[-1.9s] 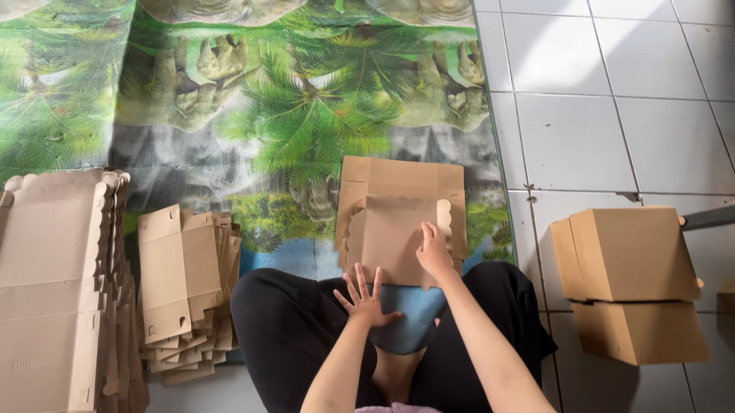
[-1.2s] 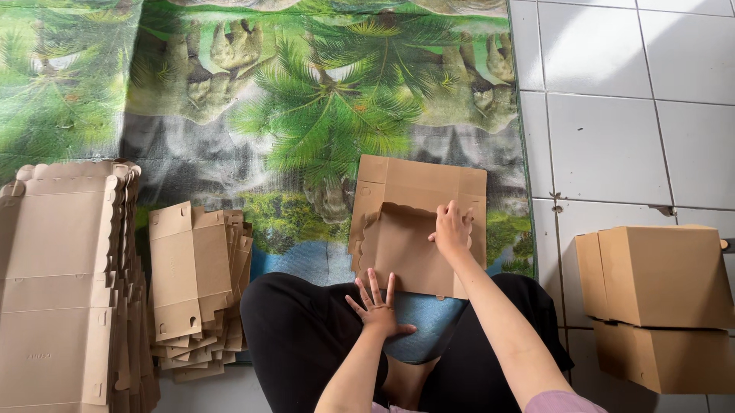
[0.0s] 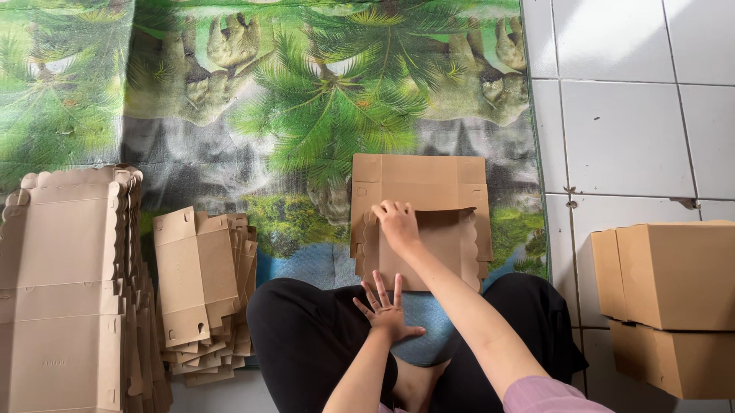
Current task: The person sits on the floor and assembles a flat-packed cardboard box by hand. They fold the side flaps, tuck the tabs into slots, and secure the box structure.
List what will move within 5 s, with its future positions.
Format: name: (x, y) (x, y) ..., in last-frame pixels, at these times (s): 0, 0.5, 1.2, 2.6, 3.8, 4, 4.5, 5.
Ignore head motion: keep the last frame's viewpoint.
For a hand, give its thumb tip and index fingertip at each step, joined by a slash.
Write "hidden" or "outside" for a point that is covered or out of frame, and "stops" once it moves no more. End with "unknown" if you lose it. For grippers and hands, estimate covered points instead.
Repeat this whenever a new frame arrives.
right hand: (384, 215)/(375, 211) (369, 235)/(372, 214) (430, 233)/(431, 213) (403, 240)/(404, 220) (468, 254)/(486, 227) (475, 259)/(476, 238) (451, 262)/(448, 238) (448, 254)/(448, 219)

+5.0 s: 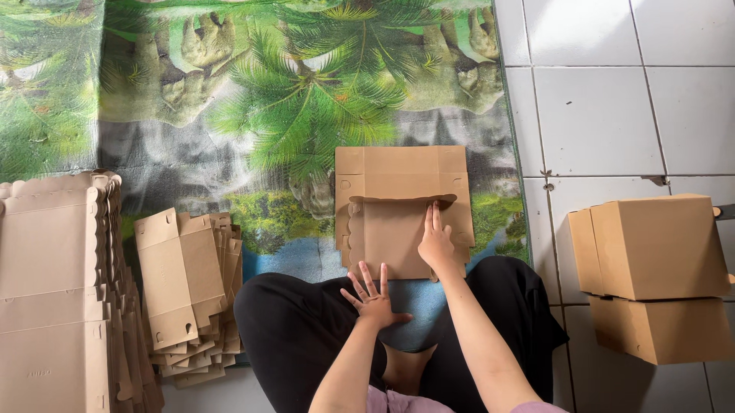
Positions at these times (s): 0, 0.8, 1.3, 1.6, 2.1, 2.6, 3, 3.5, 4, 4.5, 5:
left hand: (413, 318)/(382, 265) (415, 321)/(382, 267) (388, 291)/(375, 266) (369, 282)/(357, 263) (384, 298)/(383, 271) (382, 300)/(384, 277) (379, 297)/(387, 272) (375, 308)/(380, 283) (374, 309)/(382, 284) (372, 302)/(380, 284) (370, 295)/(379, 279)
right hand: (432, 244)/(431, 209) (431, 285)/(431, 259) (425, 293)/(429, 264) (425, 293)/(430, 266) (421, 294)/(429, 265) (393, 281)/(370, 257) (388, 256)/(366, 230) (382, 234)/(365, 206) (389, 265)/(367, 236) (409, 296)/(381, 281) (456, 269)/(454, 248)

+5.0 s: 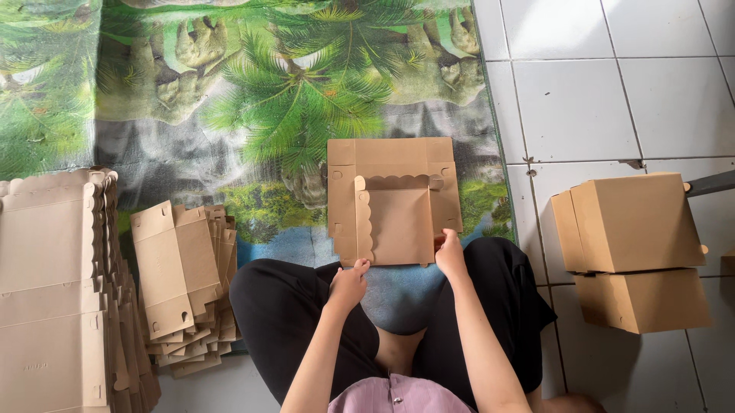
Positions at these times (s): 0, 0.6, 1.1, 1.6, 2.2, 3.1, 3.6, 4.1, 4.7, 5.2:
brown cardboard box blank with scalloped lid: (394, 202) (394, 206) (415, 151) (363, 192) (364, 189) (386, 181) (386, 178) stops
left hand: (361, 278)/(369, 263) (365, 284)/(370, 292) (333, 283)/(338, 288) (338, 280)/(334, 263) (338, 262)/(321, 256) (342, 266)/(328, 252) (346, 271)/(341, 252) (385, 281)/(372, 259) (385, 283)/(371, 257) unknown
right hand: (442, 248)/(440, 229) (438, 232)/(446, 232) (508, 162)/(535, 172) (463, 158)/(464, 143) (433, 244)/(440, 234) (444, 244)/(446, 239) (428, 276)/(423, 247) (428, 276)/(422, 245) (421, 272)/(421, 245) (418, 272)/(420, 245)

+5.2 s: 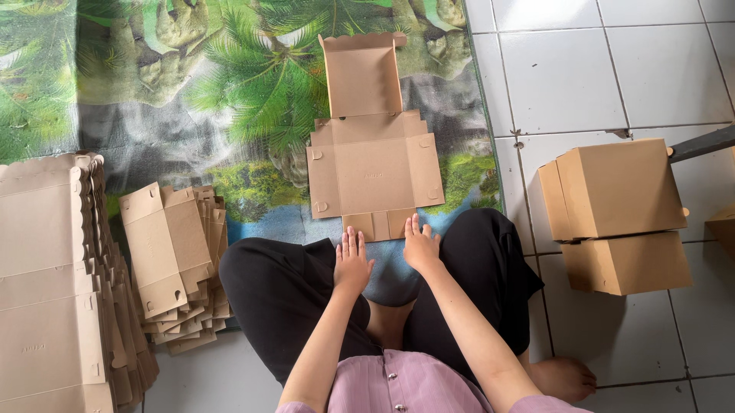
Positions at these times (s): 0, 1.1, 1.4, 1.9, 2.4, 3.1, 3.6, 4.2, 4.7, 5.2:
right hand: (408, 248)/(409, 221) (407, 249)/(409, 222) (408, 249)/(409, 222) (408, 248)/(408, 223) (393, 252)/(379, 229) (400, 240)/(391, 212) (402, 243)/(394, 219) (403, 252)/(394, 224) (402, 262)/(394, 235) (399, 268)/(395, 239)

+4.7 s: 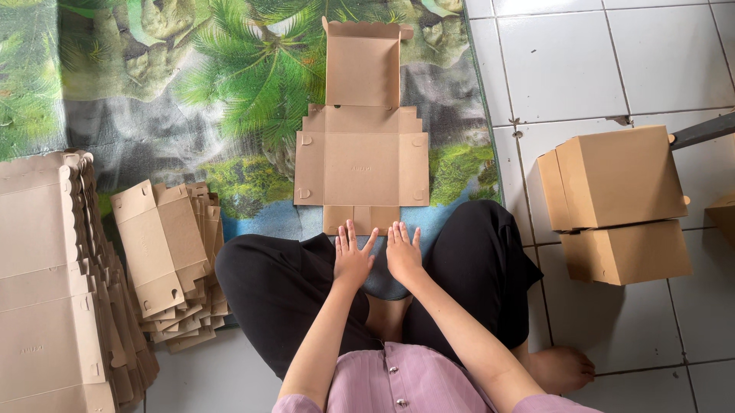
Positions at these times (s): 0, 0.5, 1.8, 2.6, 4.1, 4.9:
brown cardboard box blank with scalloped lid: (362, 145) (361, 144) (360, 143) (365, 147) (377, 151) (377, 151)
left hand: (374, 258)/(376, 230) (374, 257)/(377, 229) (376, 259)/(377, 229) (338, 239)/(335, 221) (352, 241)/(355, 235) (354, 237)/(355, 235)
right hand: (400, 256)/(392, 229) (397, 262)/(393, 233) (395, 238)/(391, 222) (400, 264)/(388, 233) (367, 254)/(353, 235) (363, 240)/(349, 222)

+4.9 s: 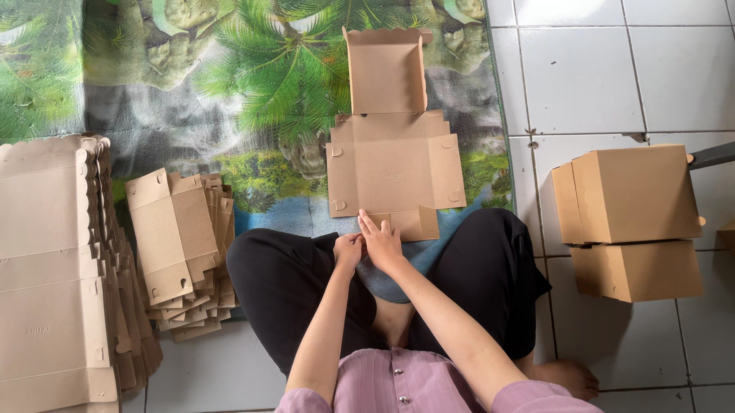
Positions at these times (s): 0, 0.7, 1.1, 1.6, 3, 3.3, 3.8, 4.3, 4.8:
left hand: (363, 236)/(364, 233) (358, 239)/(362, 235) (357, 235)/(361, 232) (359, 236)/(364, 233) (366, 242)/(373, 238) (386, 263)/(395, 246) stops
right hand: (373, 239)/(360, 219) (379, 271)/(363, 246) (376, 255)/(362, 233) (373, 237)/(359, 218) (410, 241)/(419, 222) (402, 246)/(410, 227) (423, 231)/(425, 213) (439, 226)/(451, 201) (415, 251)/(405, 215)

